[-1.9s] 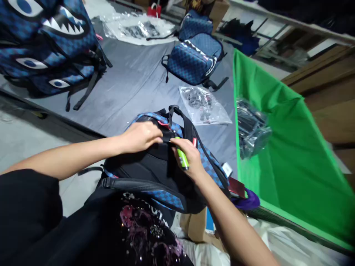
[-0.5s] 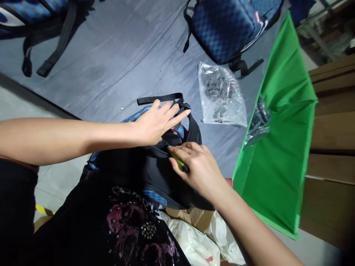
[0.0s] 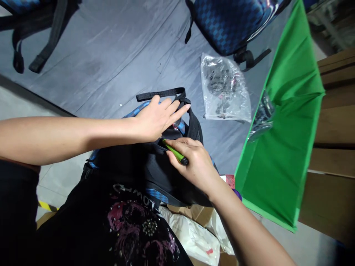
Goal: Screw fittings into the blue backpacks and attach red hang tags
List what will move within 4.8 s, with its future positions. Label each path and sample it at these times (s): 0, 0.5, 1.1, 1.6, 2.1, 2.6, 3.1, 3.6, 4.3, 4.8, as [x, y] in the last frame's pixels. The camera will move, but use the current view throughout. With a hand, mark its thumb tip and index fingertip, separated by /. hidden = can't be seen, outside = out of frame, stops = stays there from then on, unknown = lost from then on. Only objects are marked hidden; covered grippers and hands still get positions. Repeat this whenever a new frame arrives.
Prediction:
blue checkered backpack with black back panel: [151, 157] [150, 156] [151, 156] [150, 156] [151, 156] [151, 156] [161, 164] [168, 166] [162, 159] [163, 157]
green and black screwdriver: [176, 153] [176, 151] [175, 151] [176, 152] [174, 150] [172, 148] [169, 152] [166, 150] [150, 141] [151, 142]
left hand: [168, 131]/[191, 104] [168, 132]/[191, 104] [166, 131]/[189, 105] [166, 132]/[190, 105] [166, 131]/[190, 105] [165, 131]/[190, 106] [144, 138]/[179, 104] [137, 126]/[175, 104] [133, 123]/[168, 95] [133, 122]/[167, 95]
right hand: [169, 152]/[163, 142] [166, 148]/[162, 141] [167, 150]/[164, 143] [170, 151]/[162, 144] [169, 150]/[163, 143] [169, 150]/[163, 143] [163, 151]/[157, 143] [161, 150]/[155, 142] [146, 143]/[141, 135] [144, 141]/[142, 135]

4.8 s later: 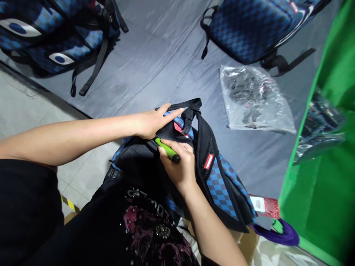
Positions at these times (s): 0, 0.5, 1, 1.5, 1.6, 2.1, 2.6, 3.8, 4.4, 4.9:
blue checkered backpack with black back panel: [180, 166] [177, 167] [176, 166] [174, 164] [174, 164] [175, 164] [176, 164] [184, 166] [184, 159] [188, 160]
green and black screwdriver: [168, 150] [172, 152] [172, 150] [171, 150] [167, 147] [172, 150] [171, 151] [270, 141] [262, 133] [271, 126]
right hand: [162, 149]/[159, 144] [166, 152]/[157, 145] [162, 147]/[162, 142] [163, 143]/[164, 143] [162, 143]/[163, 143] [163, 147]/[163, 143] [166, 151]/[157, 144] [262, 142]/[264, 135] [263, 134]/[265, 127] [271, 124]/[274, 120]

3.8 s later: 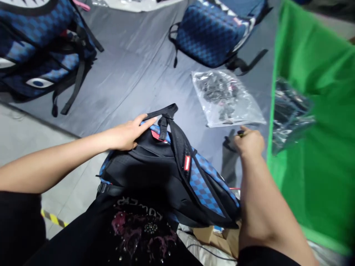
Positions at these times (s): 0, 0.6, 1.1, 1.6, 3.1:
blue checkered backpack with black back panel: [164, 171] [170, 162] [173, 161] [165, 168] [141, 175]
green and black screwdriver: [241, 134] [233, 127] [239, 120] hidden hidden
left hand: [133, 143]/[156, 119] [135, 140]/[155, 118] [135, 140]/[156, 118] [133, 142]/[155, 119] [126, 157]/[122, 131]
right hand: [234, 136]/[235, 129] [234, 128]/[235, 122] [238, 119]/[241, 115] unknown

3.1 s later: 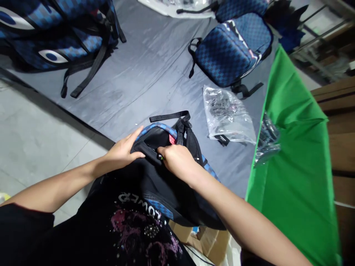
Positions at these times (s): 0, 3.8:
blue checkered backpack with black back panel: [164, 174] [282, 3]
right hand: [165, 155]/[161, 156] [235, 138]/[239, 135]

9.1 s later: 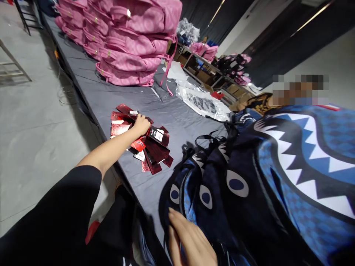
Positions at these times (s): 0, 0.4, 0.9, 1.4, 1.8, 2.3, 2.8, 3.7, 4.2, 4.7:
red hang tag with string: hidden hidden [137, 156] [145, 154] [152, 151] [131, 177] [131, 228] [136, 243] [134, 259] [139, 257]
left hand: [147, 125]/[149, 127] [151, 135]/[147, 135] [155, 141]/[150, 142] unknown
right hand: [176, 229]/[168, 213] [154, 154]/[150, 153] [157, 145]/[154, 143] [146, 182]/[142, 170] [147, 220]/[143, 208] [172, 243]/[178, 225] [172, 231]/[173, 217] [184, 253]/[181, 247] [175, 240]/[168, 233] [170, 241]/[166, 242]

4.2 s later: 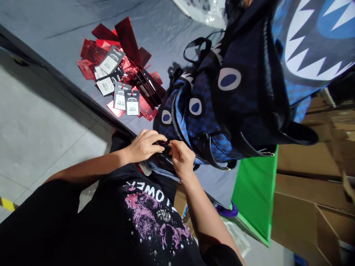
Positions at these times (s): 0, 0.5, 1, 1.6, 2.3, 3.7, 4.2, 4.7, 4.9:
right hand: [173, 146]/[167, 144] [169, 148]/[166, 150] [166, 149]/[163, 152] [165, 149]/[163, 153] [166, 147]/[166, 149] [169, 144]/[169, 146] [168, 145]/[168, 146] [169, 144]/[169, 145] [168, 142]/[167, 143]

